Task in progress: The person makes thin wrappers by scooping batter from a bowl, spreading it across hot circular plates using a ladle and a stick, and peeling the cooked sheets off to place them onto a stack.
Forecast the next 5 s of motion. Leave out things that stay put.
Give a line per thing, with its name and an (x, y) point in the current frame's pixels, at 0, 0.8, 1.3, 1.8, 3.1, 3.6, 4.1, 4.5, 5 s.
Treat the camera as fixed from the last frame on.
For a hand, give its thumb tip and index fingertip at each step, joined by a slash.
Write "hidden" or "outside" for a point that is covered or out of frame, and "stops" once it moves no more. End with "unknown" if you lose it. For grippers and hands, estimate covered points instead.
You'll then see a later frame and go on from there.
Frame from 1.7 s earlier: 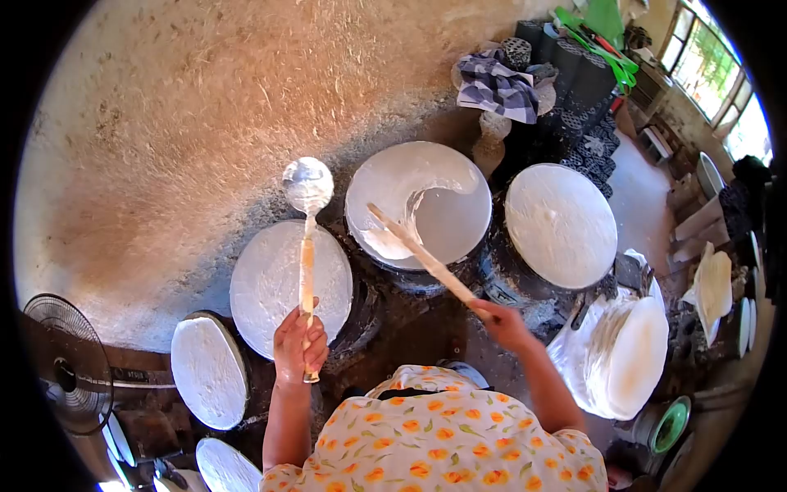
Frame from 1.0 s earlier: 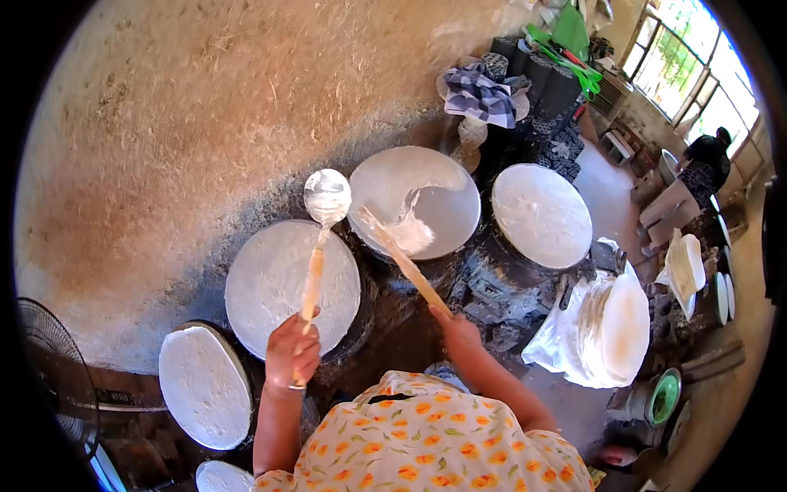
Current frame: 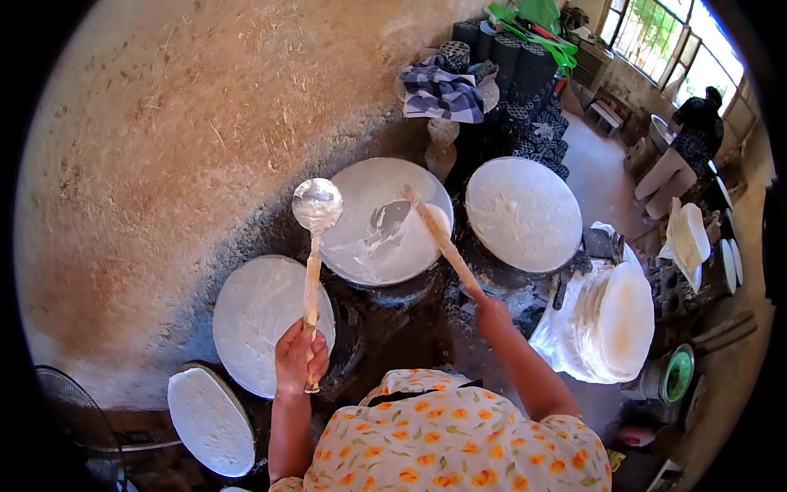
metal ladle with wooden handle: (314, 261) (291, 249) (323, 260) (336, 255) (317, 296) (309, 297) (284, 287) (179, 458) outside
flat wooden spreading stick: (448, 248) (445, 202) (441, 236) (404, 253) (373, 255) (388, 288) (462, 257) (407, 272) (296, 394)
left hand: (307, 328)/(318, 318) (293, 335)/(309, 315) (322, 327)/(331, 317) (329, 327)/(337, 329) (314, 357)/(324, 356) (306, 359)/(319, 349) (278, 355)/(295, 340) outside/(224, 486) outside
right hand: (479, 311)/(468, 295) (474, 255)/(466, 232) (470, 283)/(458, 261) (449, 304)/(433, 281) (448, 323)/(427, 294) (463, 333)/(441, 316) (473, 298)/(461, 275) (444, 299)/(421, 282) (359, 394)/(329, 389)

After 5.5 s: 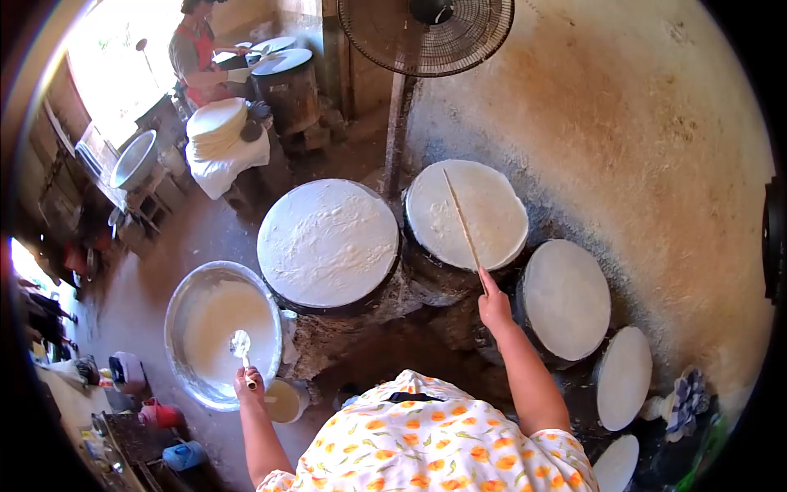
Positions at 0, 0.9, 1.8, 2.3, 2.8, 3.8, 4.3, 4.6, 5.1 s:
metal ladle with wooden handle: (245, 359) (265, 369) stops
flat wooden spreading stick: (467, 236) (488, 248) (480, 257) (507, 276) (497, 269) (506, 334) (512, 337) (517, 341) (527, 406)
thin round cooked wrapper: (466, 215) (466, 215) (466, 215) (466, 215) (466, 215) (473, 213) (458, 191) (455, 161) (505, 263)
left hand: (239, 366)/(242, 368) (265, 379)/(273, 376) (302, 353)/(308, 355) (316, 361)/(320, 362) (355, 352)/(360, 355) (495, 263)/(490, 245) (470, 230)/(468, 230) (450, 167)/(456, 160) (542, 261)/(549, 257)
right hand: (485, 298)/(483, 268) (505, 313)/(502, 284) (495, 326)/(493, 297) (512, 341)/(512, 311) (504, 339)/(506, 310) (522, 394)/(519, 368) (515, 403)/(520, 379) (504, 412)/(515, 391) (492, 456)/(516, 440)

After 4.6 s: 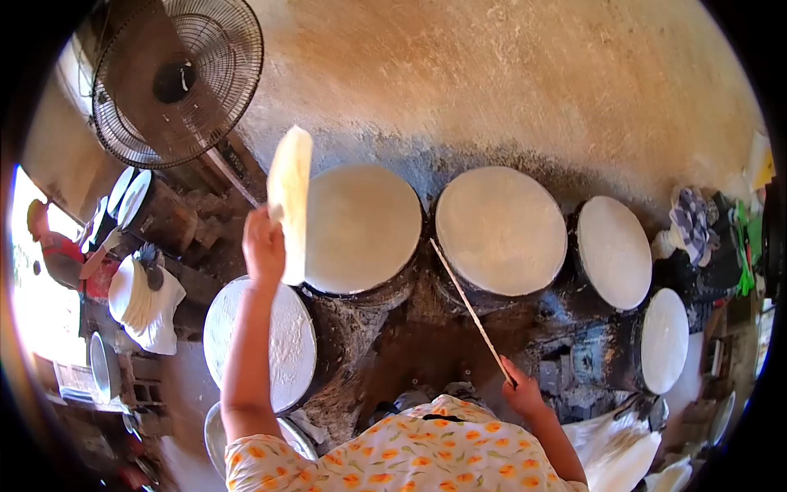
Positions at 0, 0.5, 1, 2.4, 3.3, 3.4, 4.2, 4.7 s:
metal ladle with wooden handle: (304, 459) (304, 459) (304, 459) (304, 459) (297, 460) (294, 460) (296, 467) (252, 460)
flat wooden spreading stick: (473, 314) (528, 362) (596, 487) (587, 376) (266, 384) (253, 366) (275, 357) (292, 361)
thin round cooked wrapper: (290, 203) (390, 278) (647, 478) (632, 474) hidden hidden hidden hidden
left hand: (276, 228)/(276, 218) (413, 272)/(418, 261) (645, 484)/(645, 483) (392, 463)/(391, 459) (304, 462)/(318, 455) (300, 462)/(310, 455) (295, 468)/(297, 472) (253, 464)/(255, 465)
right hand: (507, 385)/(504, 360) (528, 421)/(538, 396) outside (567, 443)/(578, 425) (333, 400)/(306, 397) (314, 380)/(291, 377) (354, 388)/(323, 380) (366, 402)/(339, 391)

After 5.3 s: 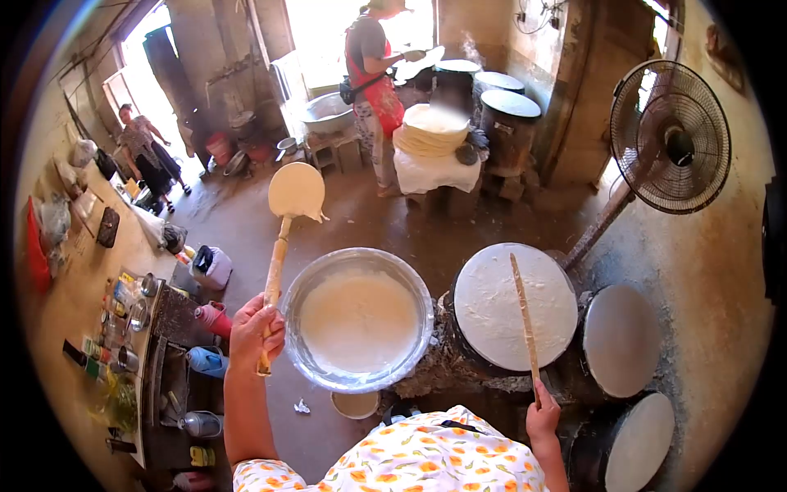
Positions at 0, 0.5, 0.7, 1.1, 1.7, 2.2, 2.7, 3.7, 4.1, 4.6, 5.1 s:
metal ladle with wooden handle: (279, 248) (316, 322) (319, 317) (373, 295) (654, 318) (654, 352) (680, 305) (654, 296) (645, 291) (655, 274) (644, 290)
flat wooden spreading stick: (528, 326) (518, 326) (512, 326) (505, 324) (634, 352) (640, 397) (639, 395) (635, 385) (629, 337) (635, 335) (646, 340)
left hand: (273, 306)/(281, 295) (302, 360)/(316, 357) (307, 351)/(318, 348) (351, 327)/(362, 326) (621, 347)/(619, 350) (623, 365)/(626, 361) (648, 313)/(660, 301) (621, 316)/(620, 321) (611, 313)/(610, 319) (622, 300)/(626, 304) (611, 316)/(612, 318)
right hand: (536, 403)/(538, 380) (536, 402)/(536, 380) (533, 401)/(532, 378) (523, 404)/(523, 382) (604, 426)/(623, 404) (600, 451)/(621, 433) (599, 452)/(618, 435) (613, 414)/(626, 400) (614, 379)/(625, 360) (617, 385)/(625, 366) (628, 383)/(635, 365)

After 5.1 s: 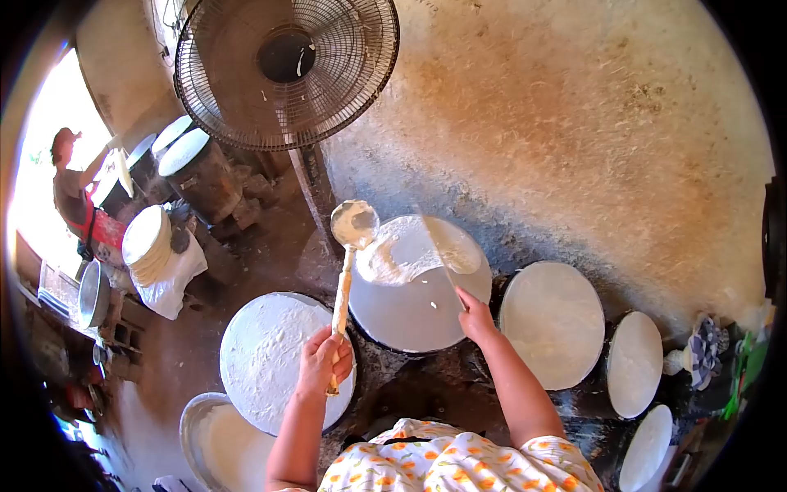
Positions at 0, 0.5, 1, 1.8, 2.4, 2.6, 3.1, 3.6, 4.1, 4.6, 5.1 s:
metal ladle with wooden handle: (344, 280) (342, 287) (342, 302) (356, 331) (331, 364) (316, 380) (316, 379) (353, 361) (371, 349) (369, 354) (358, 344)
flat wooden spreading stick: (443, 261) (420, 274) (410, 288) (448, 290) (417, 355) (446, 353) (436, 364) (430, 374) (453, 352) (482, 288) (484, 320)
left hand: (338, 336)/(346, 331) (339, 344)/(346, 336) (345, 359)/(350, 354) (359, 398)/(368, 379) (322, 420)/(334, 407) (307, 429)/(314, 433) (306, 428)/(311, 431) (335, 415)/(346, 409) (351, 408)/(364, 398) (351, 414)/(363, 402) (340, 406)/(354, 394)
right hand: (464, 316)/(454, 294) (466, 317)/(452, 297) (474, 314)/(453, 300) (496, 334)/(481, 318) (459, 408)/(446, 393) (469, 418)/(458, 398) (462, 430)/(454, 409) (463, 428)/(456, 412) (485, 407)/(478, 391) (490, 348)/(489, 326) (487, 365)/(488, 340)

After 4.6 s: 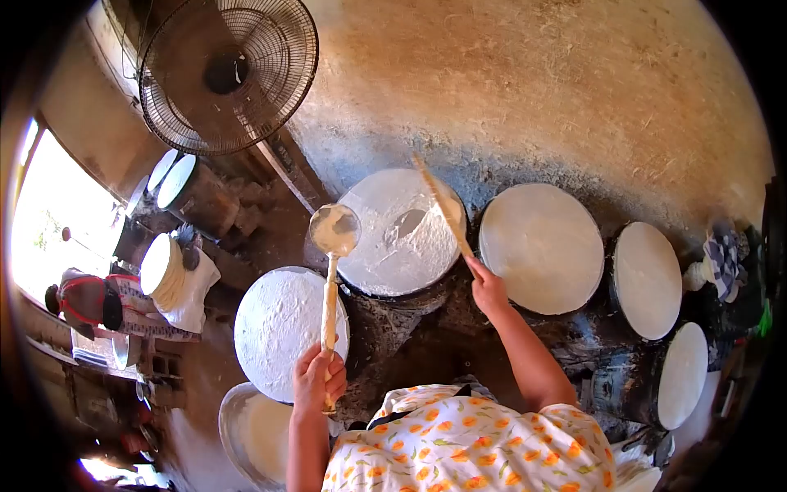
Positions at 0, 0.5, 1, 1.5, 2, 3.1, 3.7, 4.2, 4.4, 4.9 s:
metal ladle with wooden handle: (331, 290) (317, 281) (333, 286) (322, 282) (347, 292) (203, 339) (230, 449) (302, 456) (299, 452) (314, 450)
flat wooden spreading stick: (449, 219) (460, 251) (413, 246) (397, 239) (425, 290) (420, 265) (370, 261) (391, 289) (460, 270) (391, 315)
left hand: (322, 350)/(335, 339) (309, 342)/(324, 331) (329, 339)/(333, 344) (323, 327)/(325, 338) (350, 321)/(354, 328) (216, 407)/(227, 384) (242, 469)/(245, 457) (297, 457)/(298, 459) (297, 450)/(299, 451) (324, 451)/(327, 451)
right hand: (473, 278)/(466, 256) (475, 297)/(469, 271) (448, 306)/(437, 279) (448, 285)/(431, 265) (455, 331)/(442, 305) (453, 307)/(440, 281) (429, 297)/(409, 278) (439, 346)/(425, 323) (465, 313)/(462, 284) (457, 356)/(435, 335)

